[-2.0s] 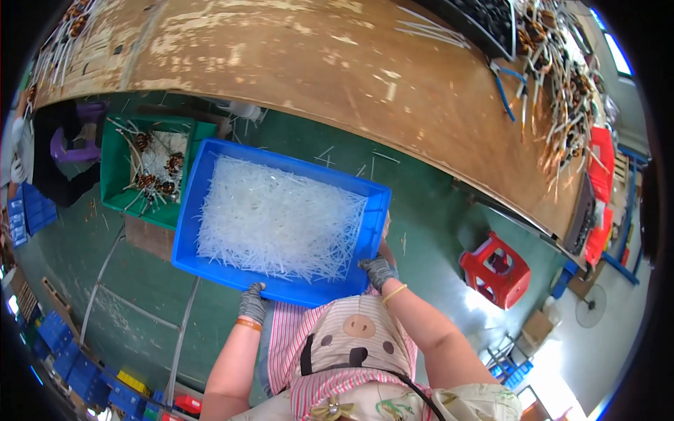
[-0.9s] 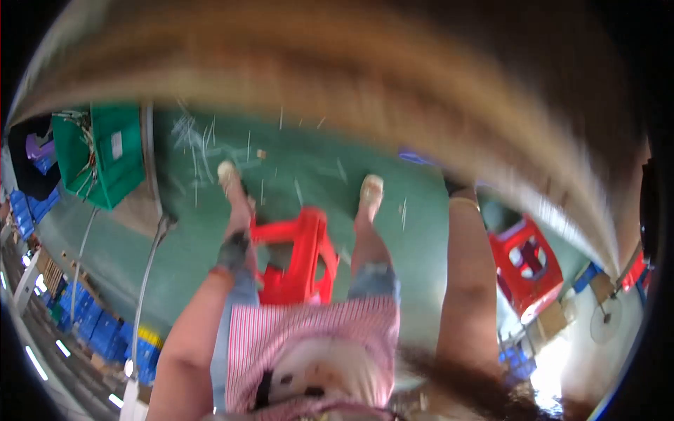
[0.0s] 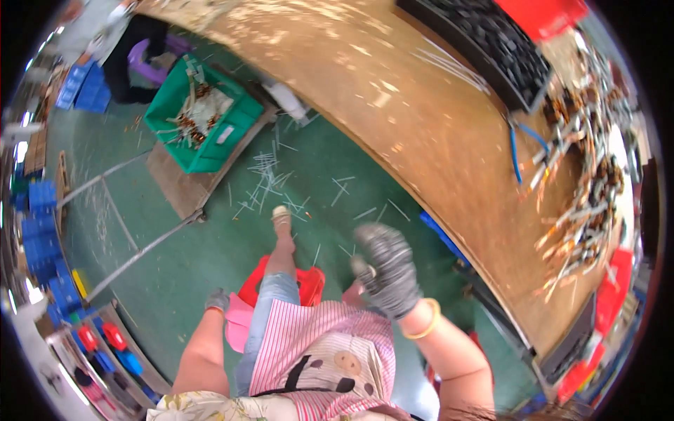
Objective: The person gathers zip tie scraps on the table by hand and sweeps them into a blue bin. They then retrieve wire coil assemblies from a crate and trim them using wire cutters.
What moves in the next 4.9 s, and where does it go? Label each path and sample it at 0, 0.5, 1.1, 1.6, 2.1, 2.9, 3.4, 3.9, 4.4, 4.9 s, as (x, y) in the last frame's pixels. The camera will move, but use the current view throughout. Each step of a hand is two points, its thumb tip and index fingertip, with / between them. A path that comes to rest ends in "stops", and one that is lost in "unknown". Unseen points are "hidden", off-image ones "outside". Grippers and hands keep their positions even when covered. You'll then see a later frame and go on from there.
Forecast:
red plastic stool with pink seat pad: (258, 289) (264, 309) (260, 294) (254, 235) (231, 187) (232, 200) (230, 161) stops
larger bunch of copper coils with white leads: (193, 132) (193, 132) (193, 132) (193, 132) (193, 132) (193, 132) (193, 132) (217, 126) (217, 123) (212, 118)
left hand: (229, 295)/(225, 289) (282, 314)/(278, 305) (279, 305)/(276, 292) (283, 231)/(281, 226) (235, 166)/(216, 174) (238, 192)/(237, 202) (219, 179)/(225, 177) (229, 154)/(229, 162) (229, 155)/(226, 161) (228, 146)/(230, 152)
right hand: (356, 261)/(358, 231) (317, 101)/(310, 63) (331, 101)/(327, 69) (325, 117)/(321, 91) (337, 144)/(329, 116) (328, 138)/(317, 114) (346, 129)/(340, 98) (363, 127)/(357, 90) (374, 132)/(368, 93) (363, 125)/(357, 88)

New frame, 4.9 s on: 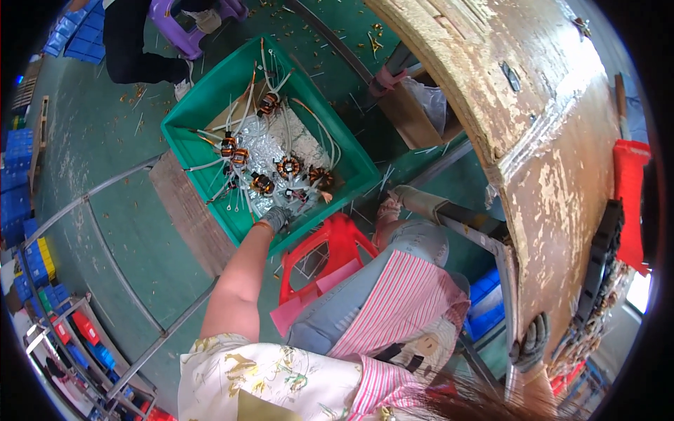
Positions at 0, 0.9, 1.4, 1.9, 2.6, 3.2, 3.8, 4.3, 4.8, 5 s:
larger bunch of copper coils with white leads: (290, 176) (308, 279) hidden (570, 106) stops
left hand: (293, 207)/(294, 215) (110, 332)/(149, 282) unknown

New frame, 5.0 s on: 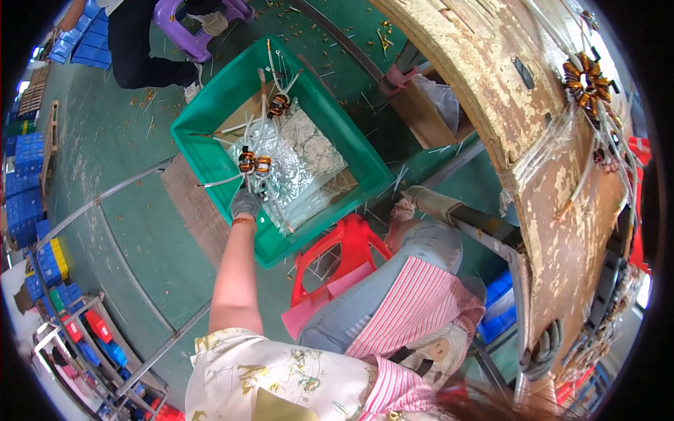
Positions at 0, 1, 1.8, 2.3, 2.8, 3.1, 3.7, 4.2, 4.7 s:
smaller bunch of copper coils with white leads: (252, 163) (257, 168) (226, 200) hidden (630, 127) hidden hidden hidden hidden
left hand: (256, 191)/(252, 190) (266, 202)/(254, 206) (146, 193)/(167, 178) unknown
right hand: (529, 352)/(547, 331) (529, 356)/(548, 334) (526, 347)/(545, 324) (518, 344)/(540, 326) (516, 344)/(538, 324) (517, 344)/(537, 323) (516, 360)/(522, 340) (516, 351)/(531, 331) unknown

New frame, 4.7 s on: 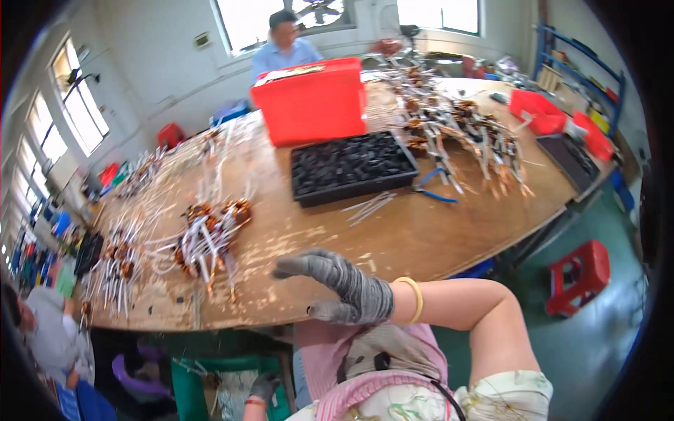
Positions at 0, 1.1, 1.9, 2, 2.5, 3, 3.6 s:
copper toroid coil with long white leads: (201, 214) (198, 209) (164, 179) (173, 184) (285, 270) (281, 276) (272, 276)
left hand: (285, 377)/(281, 371) (210, 204)/(194, 196) (169, 186)/(155, 169) (182, 192)/(165, 170) (287, 284)/(277, 253) (294, 288)/(271, 272) (286, 285)/(268, 276)
right hand: (324, 313)/(293, 264) (399, 325)/(368, 335) (345, 242)/(340, 214) (346, 246)/(341, 219) (311, 253)/(304, 228) (312, 258)/(317, 259) (309, 249)/(300, 247)

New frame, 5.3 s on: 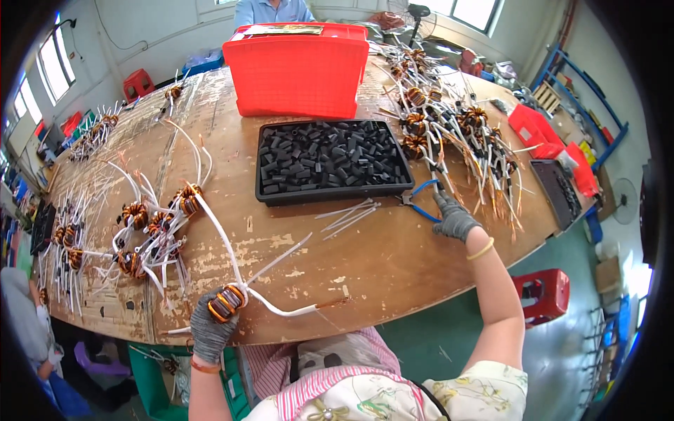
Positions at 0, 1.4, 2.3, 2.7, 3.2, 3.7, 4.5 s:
copper toroid coil with long white leads: (226, 302) (230, 301) (222, 293) (223, 292) (221, 289) (226, 293) (218, 365)
blue-handled wire cutters: (419, 200) (361, 254) (272, 278) (264, 276) (254, 271) (256, 276) (270, 285)
left hand: (238, 313)/(222, 298) (240, 311)/(225, 295) (236, 301)/(217, 291) (236, 300)/(218, 291) (234, 298)/(216, 290) (234, 298)/(214, 287) (206, 364)/(203, 350)
right hand: (432, 229)/(436, 190) (351, 267)/(348, 249) (280, 290)/(269, 274) (272, 290)/(262, 276) (252, 285)/(250, 275) (247, 283)/(252, 285) (266, 295)/(257, 292)

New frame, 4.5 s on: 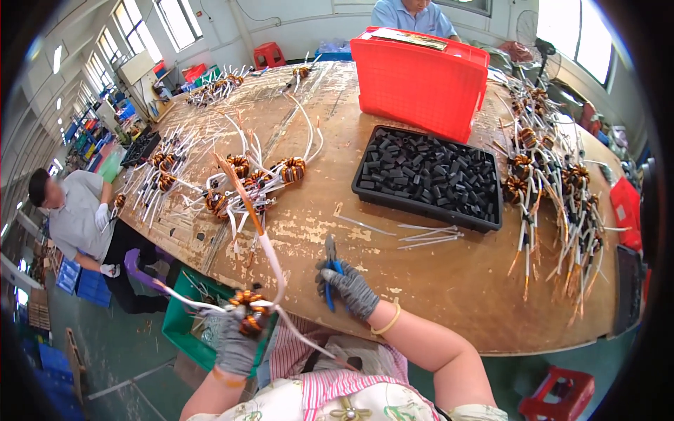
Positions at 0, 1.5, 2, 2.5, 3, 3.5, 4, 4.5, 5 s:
copper toroid coil with long white leads: (249, 313) (274, 269) (276, 268) (273, 268) stops
blue-handled wire cutters: (332, 268) (330, 228) (351, 216) (305, 229) (281, 233) (318, 255) (304, 254) (337, 248) (350, 237)
left hand: (239, 306)/(243, 295) (283, 284)/(271, 256) (288, 285)/(281, 259) (282, 283)/(275, 260) (287, 287)/(282, 264) (281, 285)/(274, 259) (282, 286)/(277, 259) (281, 284)/(272, 253) (281, 284)/(273, 253)
right hand: (324, 275)/(318, 270) (327, 223)/(319, 221) (332, 220)/(331, 211) (301, 236)/(302, 225) (282, 244)/(268, 226) (326, 260)/(322, 245) (314, 253)/(313, 243) (338, 257)/(346, 250) (314, 283)/(316, 243)

